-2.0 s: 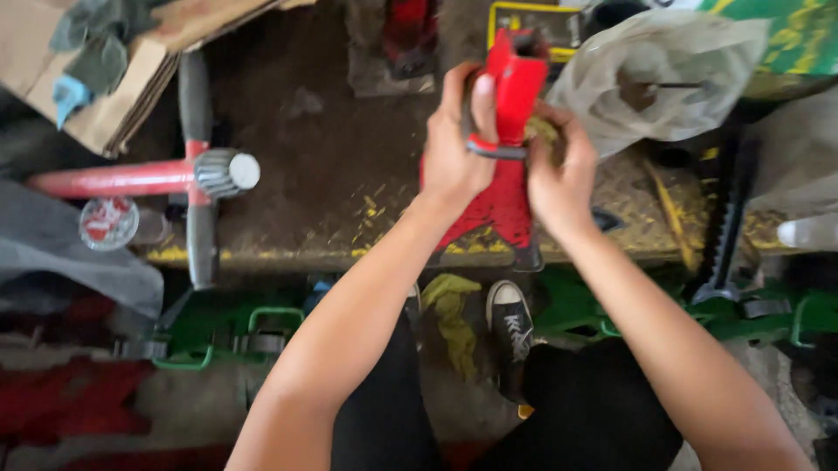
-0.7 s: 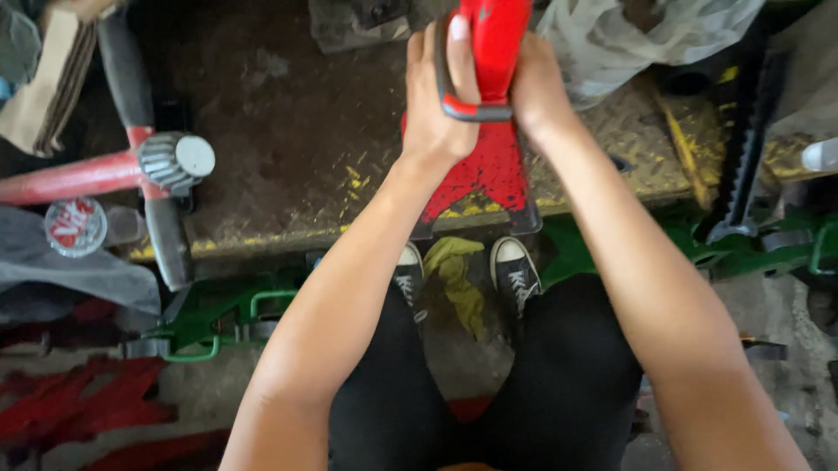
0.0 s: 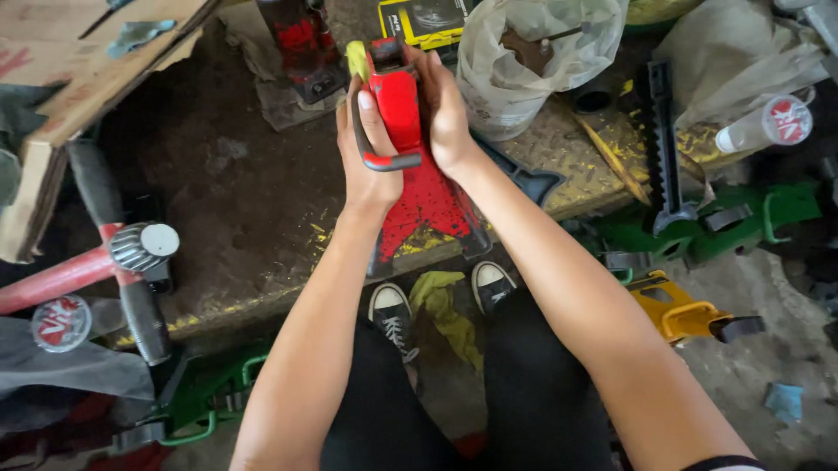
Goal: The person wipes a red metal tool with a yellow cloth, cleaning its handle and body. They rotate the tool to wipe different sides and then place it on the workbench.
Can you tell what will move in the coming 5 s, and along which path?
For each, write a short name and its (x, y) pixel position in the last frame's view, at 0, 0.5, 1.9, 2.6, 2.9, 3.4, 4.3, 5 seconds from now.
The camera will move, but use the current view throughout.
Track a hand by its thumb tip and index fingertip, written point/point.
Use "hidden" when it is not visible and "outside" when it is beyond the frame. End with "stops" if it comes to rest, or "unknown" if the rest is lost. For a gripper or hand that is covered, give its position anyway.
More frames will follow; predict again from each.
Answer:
red metal jack stand: (409, 167) (404, 165) (409, 151) (419, 151) (417, 149) (416, 144) (423, 140) (412, 134)
yellow cloth bunched with a blue scrap: (357, 60) (349, 80) hidden hidden hidden hidden hidden hidden
left hand: (365, 98)/(363, 71) (360, 81)/(364, 99) (371, 110)/(399, 111) (392, 137)/(397, 124) (384, 144)/(400, 150) (377, 140)/(383, 139) (362, 189)/(357, 187) (432, 209)/(423, 184)
right hand: (440, 55)/(394, 45) (392, 100)/(408, 30) (373, 126)/(400, 105) (374, 134)/(401, 106) (376, 136)/(404, 111) (376, 132)/(403, 106) (381, 111)/(403, 79) (374, 94)/(398, 71)

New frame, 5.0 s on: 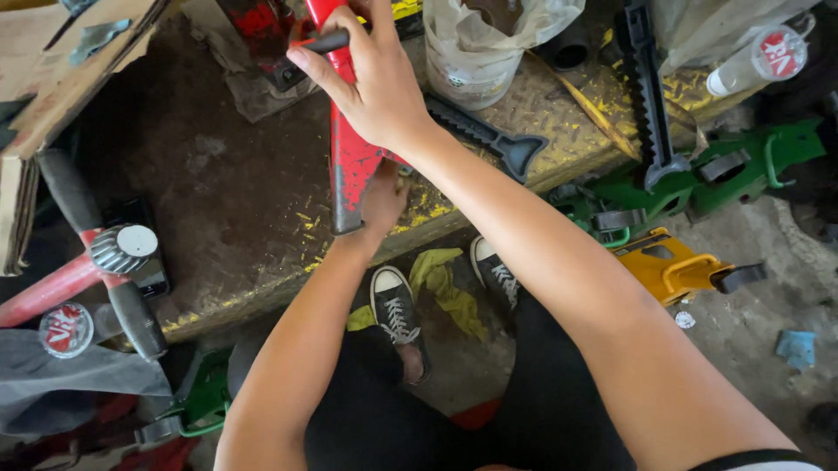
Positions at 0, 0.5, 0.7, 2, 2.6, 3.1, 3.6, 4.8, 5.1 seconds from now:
red metal jack stand: (350, 102) (347, 105) (345, 82) (343, 79) (345, 73) (343, 86) (343, 80) (350, 108) (348, 113)
yellow cloth bunched with a blue scrap: hidden (440, 235) (303, 116) (338, 129) (348, 67) (356, 160) hidden hidden (321, 123)
left hand: (406, 184)/(394, 159) (383, 201)/(363, 196) (324, 139)/(315, 110) (356, 149)/(334, 116) (363, 99)/(332, 41) (355, 175)/(319, 146) (350, 143)/(319, 105) (315, 119)/(327, 120) (320, 122)/(330, 114)
right hand: (298, 62)/(326, 35) (298, 64)/(328, 49) (303, 67)/(328, 46) (301, 65)/(328, 48) (304, 59)/(320, 46) (301, 62)/(323, 52) (299, 63)/(326, 48) (299, 81)/(317, 51) (299, 79)/(321, 52)

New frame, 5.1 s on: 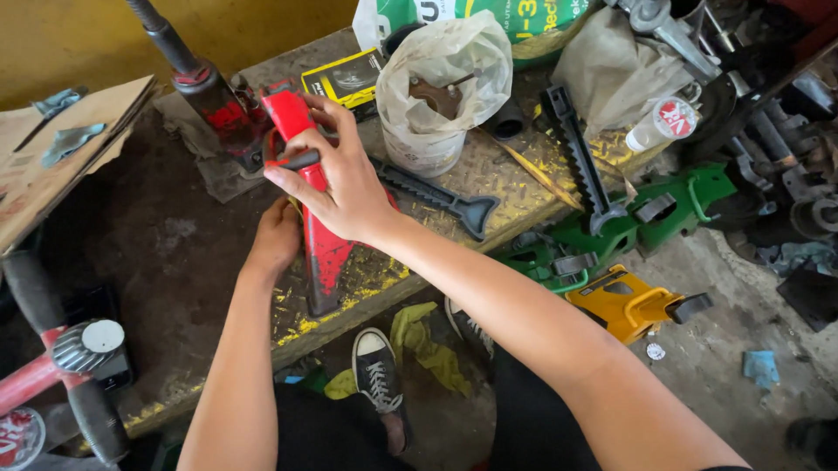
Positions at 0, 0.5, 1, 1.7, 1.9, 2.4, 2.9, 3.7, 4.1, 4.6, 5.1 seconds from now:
yellow cloth bunched with a blue scrap: (293, 203) (298, 276) (310, 259) (252, 213) (238, 161) (277, 144) (300, 148) (284, 139) (336, 121) (289, 125) (295, 159)
left hand: (292, 202)/(302, 193) (302, 225)/(313, 232) (323, 295)/(325, 294) (238, 203)/(241, 199) (236, 156)/(241, 150) (258, 119)/(297, 123) (310, 155)/(292, 165) (303, 141)/(291, 136) (249, 147)/(262, 144) (273, 159)/(258, 136) (273, 165)/(257, 143)
right hand: (273, 179)/(291, 154) (274, 175)/(290, 151) (280, 171)/(297, 155) (284, 177)/(301, 161) (286, 193)/(311, 177) (295, 204)/(314, 181) (294, 193)/(315, 124) (275, 195)/(282, 125) (337, 149)/(332, 100) (285, 137)/(293, 76) (305, 170)/(284, 116)

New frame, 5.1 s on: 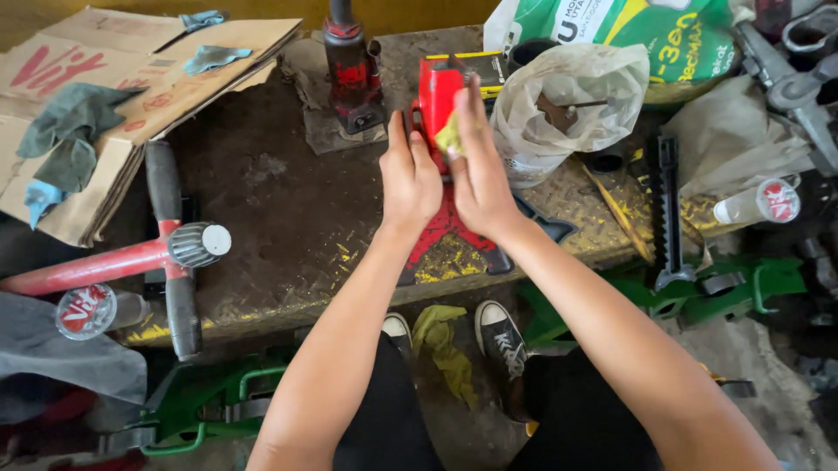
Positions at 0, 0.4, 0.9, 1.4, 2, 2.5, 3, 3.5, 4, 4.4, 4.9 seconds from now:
red metal jack stand: (445, 177) (443, 175) (449, 182) (450, 176) (444, 169) (451, 192) (457, 190) (459, 193) (455, 195) (453, 187) (440, 185)
yellow cloth bunched with a blue scrap: (449, 133) (461, 154) (475, 177) (488, 199) (492, 199) (466, 136) (474, 146) (478, 181) (498, 228) (491, 229) (474, 206)
left hand: (415, 133)/(402, 109) (417, 141)/(402, 114) (419, 140)/(406, 116) (419, 131)/(412, 111) (421, 113)/(416, 101) (444, 134)/(414, 109) (460, 135)/(419, 110) (461, 135)/(427, 111) (456, 130)/(420, 106) (452, 124)/(425, 104) (464, 207)/(404, 95)
right hand: (450, 146)/(459, 92) (470, 68)/(436, 68) (469, 78)/(443, 90) (488, 211)/(489, 177) (488, 209)/(497, 192) (467, 144)/(465, 131) (466, 156)/(463, 147) (480, 194)/(478, 173) (502, 243)/(493, 229) (504, 258)/(487, 239) (487, 235)/(475, 205)

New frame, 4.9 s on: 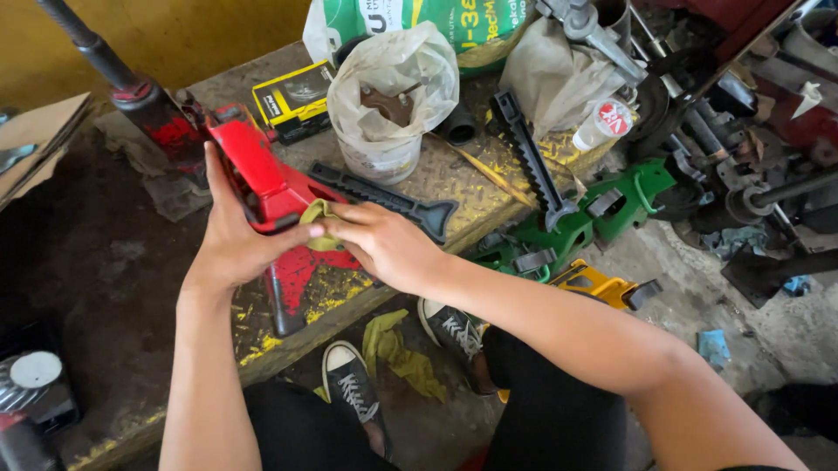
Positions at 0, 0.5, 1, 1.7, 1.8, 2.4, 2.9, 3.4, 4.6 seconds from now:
yellow cloth bunched with a blue scrap: (319, 225) (306, 205) (291, 191) (252, 147) (248, 145) (337, 211) (297, 280) (298, 254) (294, 200)
left hand: (316, 228)/(200, 142) (294, 220)/(206, 143) (283, 204)/(223, 142) (289, 181)/(220, 154) (287, 179)/(221, 155) (286, 174)/(215, 152) (293, 178)/(223, 154) (295, 178)/(222, 154) (289, 171)/(220, 155)
right hand: (347, 247)/(319, 224) (332, 229)/(301, 203) (312, 212)/(287, 181) (277, 197)/(245, 136) (271, 187)/(234, 126) (308, 271)/(271, 241) (298, 327)/(260, 320) (271, 320)/(258, 299) (310, 236)/(285, 206)

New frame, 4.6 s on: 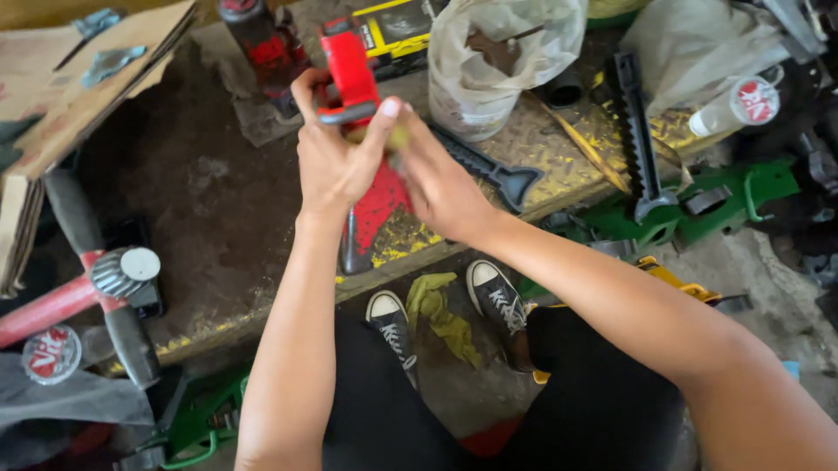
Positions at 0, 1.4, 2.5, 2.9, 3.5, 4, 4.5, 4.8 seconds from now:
red metal jack stand: (371, 154) (398, 154) (383, 153) (395, 152) (387, 140) (375, 156) (376, 151) (371, 150)
yellow cloth bunched with a blue scrap: (394, 139) (444, 149) hidden hidden (362, 160) (337, 136) (345, 139) (336, 132)
left hand: (399, 105)/(328, 76) (410, 95)/(346, 64) (406, 91)/(336, 70) (404, 95)/(349, 75) (343, 147)/(360, 138) (354, 133)/(352, 116) (371, 138)/(369, 130) (343, 121)/(344, 117)
right hand: (402, 181)/(385, 144) (445, 162)/(440, 160) (374, 176)/(352, 110) (361, 175)/(346, 126) (365, 169)/(354, 117) (351, 175)/(355, 129) (360, 171)/(354, 121) (358, 168)/(349, 121)

